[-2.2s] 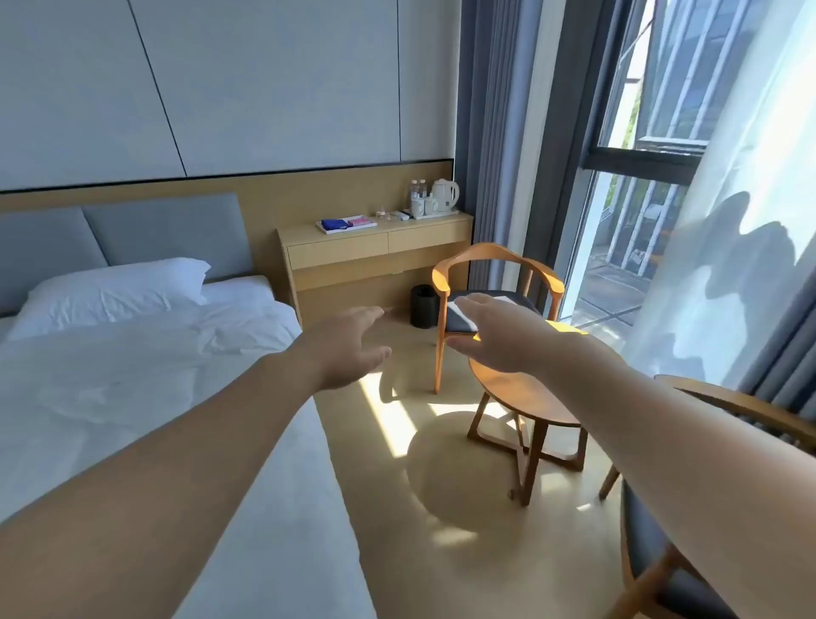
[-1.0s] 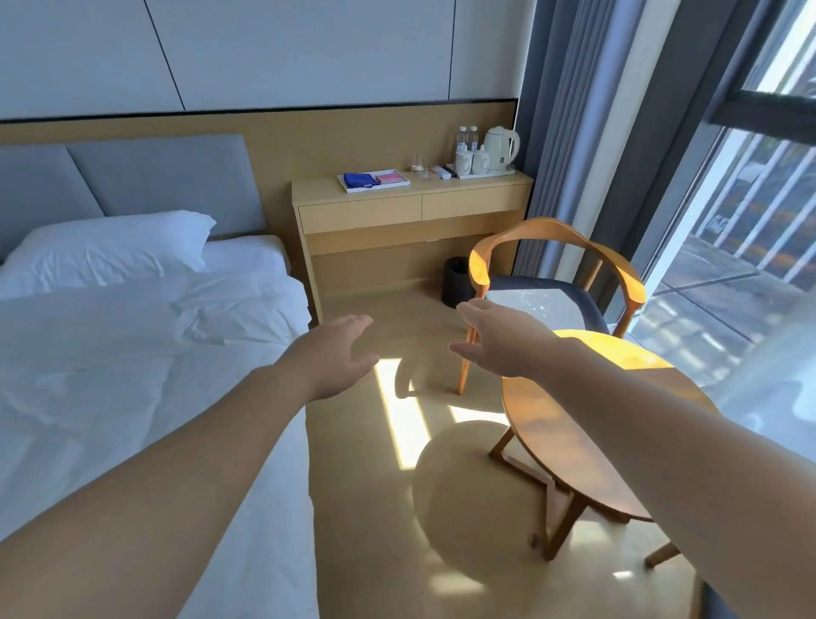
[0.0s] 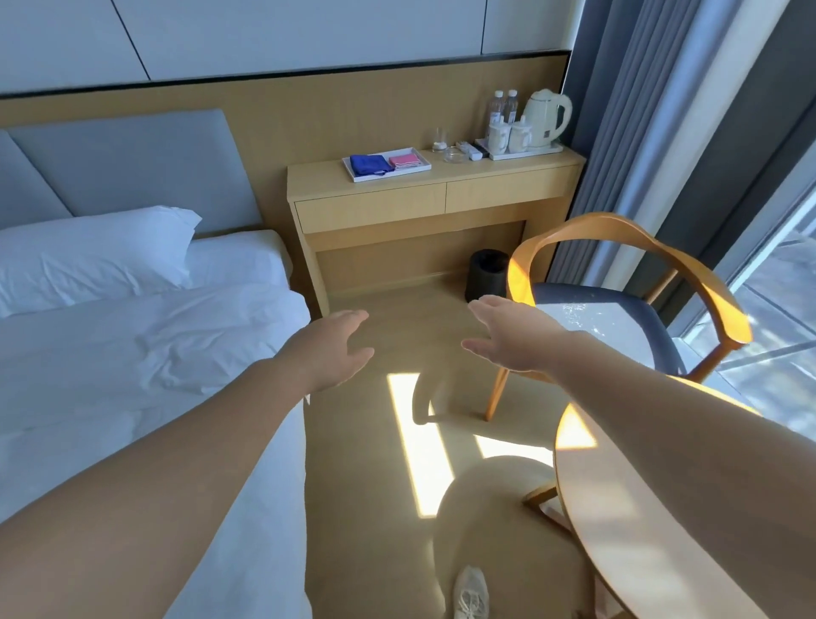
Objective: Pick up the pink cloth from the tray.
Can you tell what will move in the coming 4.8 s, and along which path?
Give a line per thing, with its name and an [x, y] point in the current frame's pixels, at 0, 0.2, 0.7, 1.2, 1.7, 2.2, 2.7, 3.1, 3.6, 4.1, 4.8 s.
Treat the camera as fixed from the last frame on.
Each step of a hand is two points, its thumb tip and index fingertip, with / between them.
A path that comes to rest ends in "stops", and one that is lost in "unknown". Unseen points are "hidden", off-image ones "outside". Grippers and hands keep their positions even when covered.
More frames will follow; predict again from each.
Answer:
pink cloth: [404, 161] [404, 161] [404, 161] [404, 161] [404, 161] [404, 161] [404, 161] [404, 161] [404, 161] [401, 162] [398, 129]
left hand: [370, 346]/[365, 308] [390, 302]/[383, 271] [382, 257]/[374, 235] [351, 210]/[347, 193] [353, 187]/[350, 175] [376, 162]/[371, 154] [382, 153]/[375, 146] [379, 145]/[375, 139] [383, 144]/[380, 140] [382, 145]/[377, 143] [393, 130]/[394, 127]
right hand: [458, 341]/[467, 305] [464, 298]/[469, 271] [453, 246]/[457, 226] [407, 203]/[415, 191] [401, 185]/[409, 177] [413, 161]/[415, 154] [419, 153]/[421, 149] [412, 149]/[415, 146] [411, 150]/[407, 147] [412, 160]/[406, 160] [410, 130]/[403, 128]

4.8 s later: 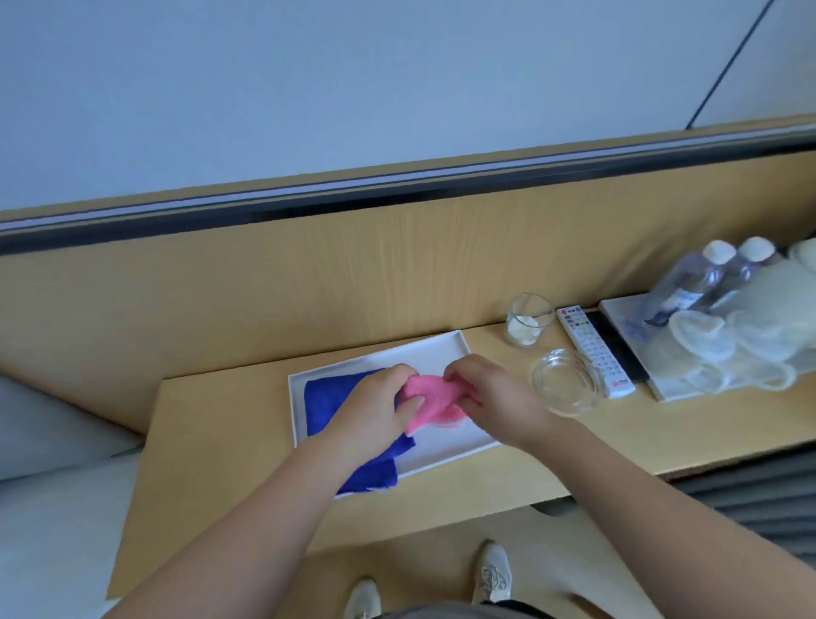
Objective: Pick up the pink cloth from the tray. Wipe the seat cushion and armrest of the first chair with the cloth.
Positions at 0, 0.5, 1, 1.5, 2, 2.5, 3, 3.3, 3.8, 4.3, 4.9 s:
pink cloth: [433, 400] [478, 485] outside outside outside outside outside outside outside outside outside
left hand: [417, 396]/[420, 392] [479, 486]/[483, 496] outside outside outside outside outside outside outside outside outside
right hand: [468, 397]/[447, 381] [454, 528]/[475, 479] outside outside outside outside outside outside outside outside outside

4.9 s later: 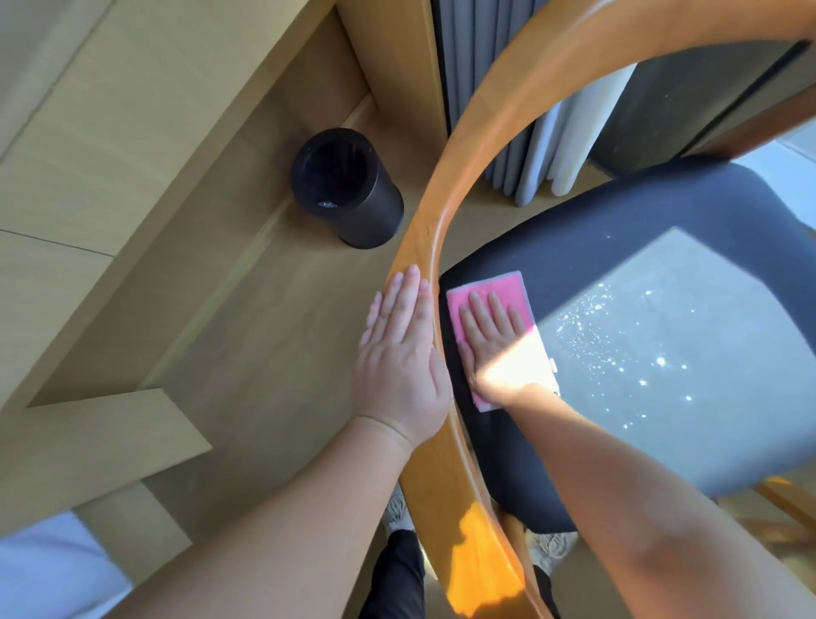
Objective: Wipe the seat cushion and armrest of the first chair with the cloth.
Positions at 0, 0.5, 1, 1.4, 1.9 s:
pink cloth: [498, 340] [497, 297] [534, 441] [554, 455] [520, 315]
left hand: [428, 333]/[423, 277] [440, 342]/[446, 356] [464, 371]/[448, 393] [453, 383]/[441, 397] [459, 374]/[442, 391]
right hand: [466, 350]/[468, 311] [458, 301]/[465, 267] [496, 457]/[486, 414] [513, 457]/[513, 413] [481, 316]/[488, 281]

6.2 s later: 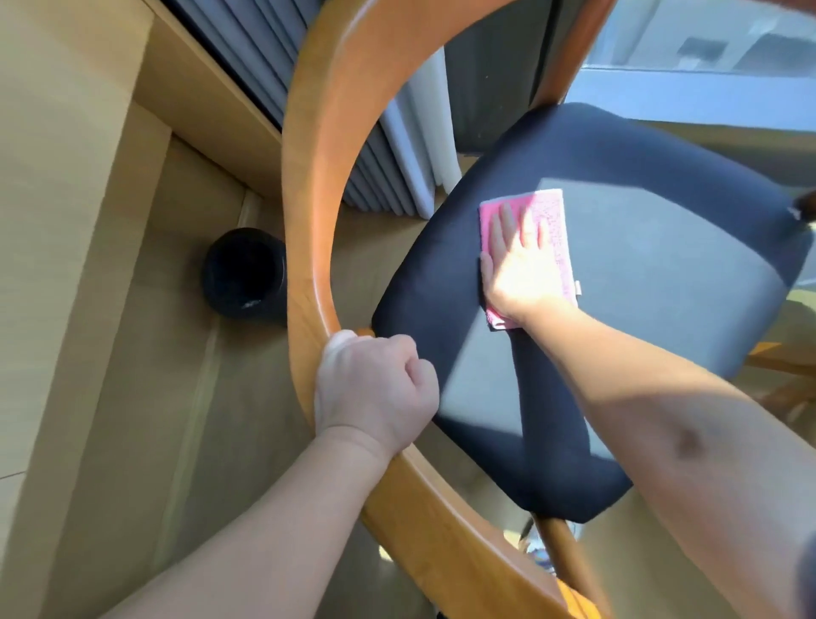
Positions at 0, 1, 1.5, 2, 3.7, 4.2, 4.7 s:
pink cloth: [527, 259] hidden hidden [556, 280] [550, 220] [590, 191] [629, 163]
left hand: [413, 349]/[408, 391] [419, 315]/[411, 336] unknown

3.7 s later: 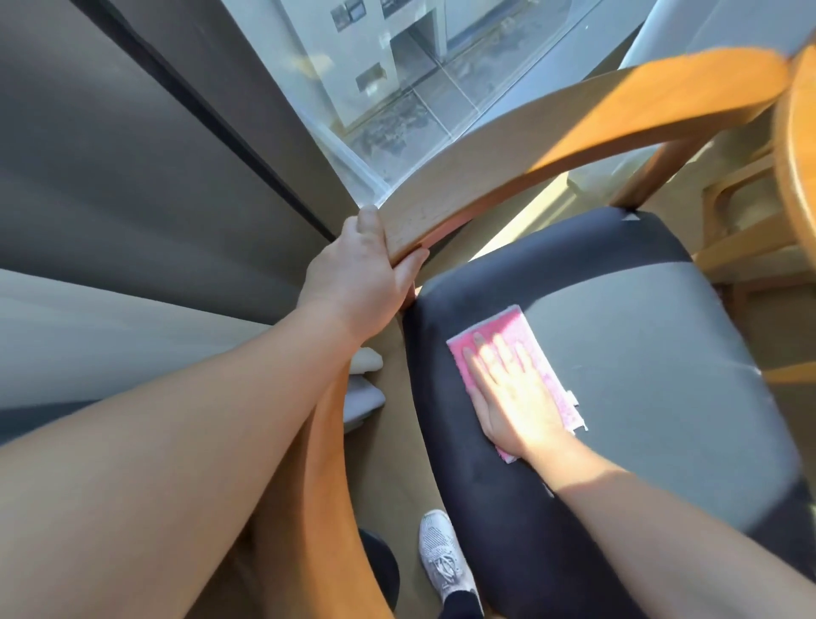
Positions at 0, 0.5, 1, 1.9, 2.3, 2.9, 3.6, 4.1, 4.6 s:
pink cloth: [513, 382] [508, 332] [504, 287] [592, 377] [573, 324] [607, 313] [644, 335] [636, 281] [727, 371]
left hand: [424, 240]/[381, 220] [458, 212]/[417, 168] [458, 208]/[422, 163] [570, 154]/[540, 91] [584, 153]/[565, 79] [586, 154]/[560, 86] [566, 382]/[560, 327] stops

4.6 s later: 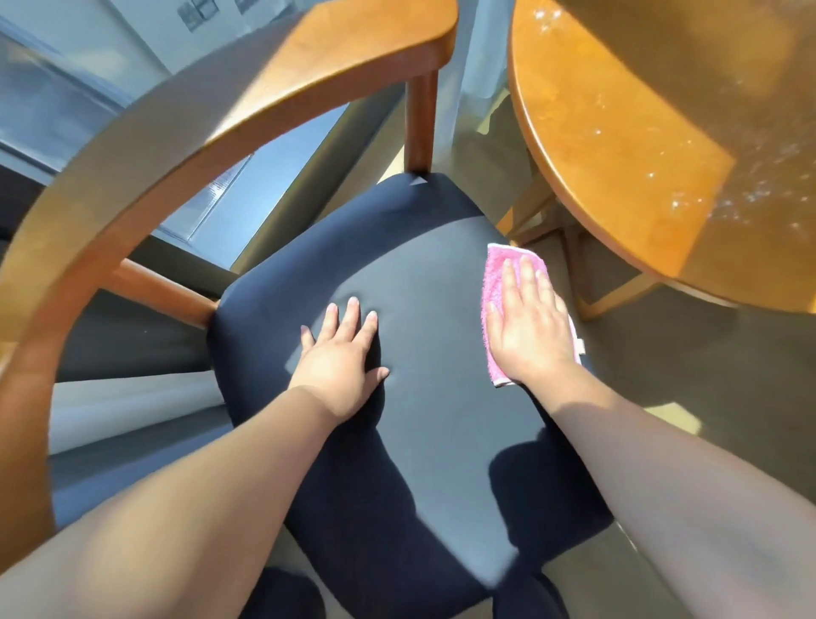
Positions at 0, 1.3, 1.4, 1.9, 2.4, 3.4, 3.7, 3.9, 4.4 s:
pink cloth: [525, 314] [600, 403] [610, 412] hidden hidden outside outside outside outside
left hand: [384, 361]/[369, 307] [371, 367]/[358, 334] [353, 382]/[342, 375] unknown
right hand: [493, 304]/[509, 262] [615, 417]/[606, 395] [635, 403]/[624, 388] unknown

